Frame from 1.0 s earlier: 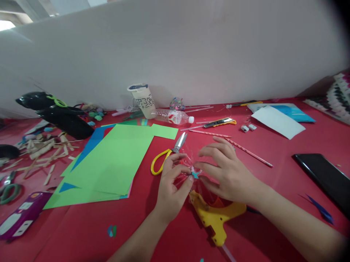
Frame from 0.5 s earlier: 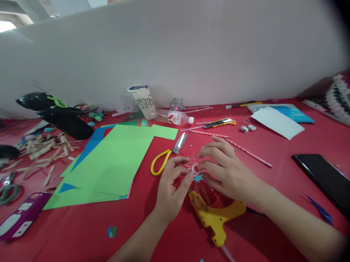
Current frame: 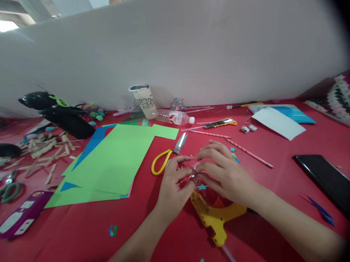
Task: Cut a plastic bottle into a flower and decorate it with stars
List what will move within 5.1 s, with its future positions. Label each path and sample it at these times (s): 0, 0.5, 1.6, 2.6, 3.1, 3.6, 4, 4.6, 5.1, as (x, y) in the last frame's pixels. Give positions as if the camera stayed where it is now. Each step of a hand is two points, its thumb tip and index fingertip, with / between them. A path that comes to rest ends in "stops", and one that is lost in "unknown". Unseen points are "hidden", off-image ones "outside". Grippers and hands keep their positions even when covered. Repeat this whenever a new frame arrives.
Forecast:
clear plastic bottle flower with a teal star: (195, 170) (194, 169) (198, 168) (197, 166) (202, 169) (205, 167) (205, 164) (206, 160) (208, 158)
left hand: (195, 176)/(200, 174) (193, 174)/(198, 173) (192, 172)/(194, 169) (177, 165)/(173, 153) (198, 180)/(186, 160) (183, 166)/(180, 157) (195, 170)/(192, 157) (196, 153)/(197, 151) (200, 160)/(204, 158)
right hand: (200, 172)/(198, 172) (201, 172)/(196, 170) (204, 173)/(197, 165) (207, 164)/(206, 167) (215, 160)/(208, 157) (214, 162)/(207, 160) (216, 159)/(209, 157) (215, 156)/(211, 158) (214, 148)/(214, 155)

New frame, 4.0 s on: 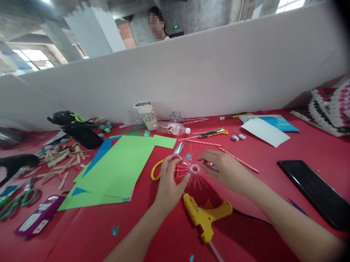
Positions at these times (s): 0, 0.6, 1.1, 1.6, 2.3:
left hand: (187, 174)/(184, 163) (189, 160)/(190, 158) (192, 166)/(195, 164) (191, 165)/(193, 161) (191, 167)/(194, 165)
right hand: (203, 164)/(198, 163) (202, 162)/(200, 164) (202, 155)/(203, 161) (205, 167)/(204, 174) (200, 161)/(200, 167)

